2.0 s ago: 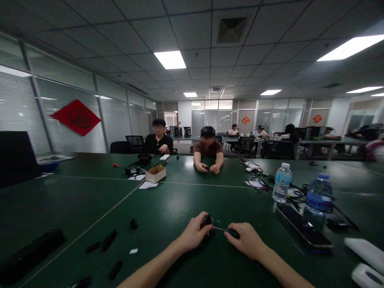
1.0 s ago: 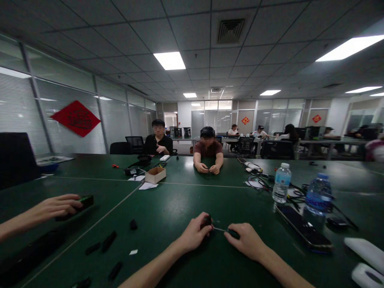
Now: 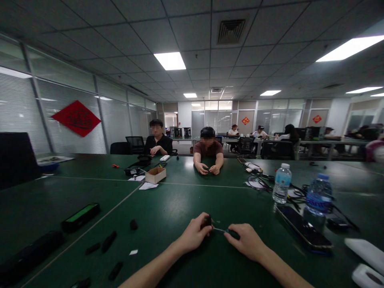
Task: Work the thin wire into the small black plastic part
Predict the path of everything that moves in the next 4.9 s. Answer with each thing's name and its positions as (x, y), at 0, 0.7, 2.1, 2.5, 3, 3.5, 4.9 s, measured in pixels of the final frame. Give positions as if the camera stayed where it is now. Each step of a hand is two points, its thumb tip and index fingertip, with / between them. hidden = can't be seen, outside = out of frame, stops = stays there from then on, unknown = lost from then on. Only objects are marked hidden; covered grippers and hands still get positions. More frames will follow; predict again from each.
thin metal wire tool with black handle: (229, 232) (229, 230) (229, 229) (229, 230) (233, 220) (227, 227) (228, 229)
left hand: (212, 227)/(213, 222) (212, 225)/(213, 220) (211, 223)/(212, 220) (211, 222)/(212, 219) (212, 225)/(214, 223) (208, 219)/(210, 216) (212, 224)/(214, 220)
right hand: (227, 234)/(229, 238) (228, 232)/(228, 235) (228, 231)/(228, 234) (229, 231)/(229, 234) (232, 221)/(231, 225) (227, 230)/(227, 233) (228, 232)/(229, 236)

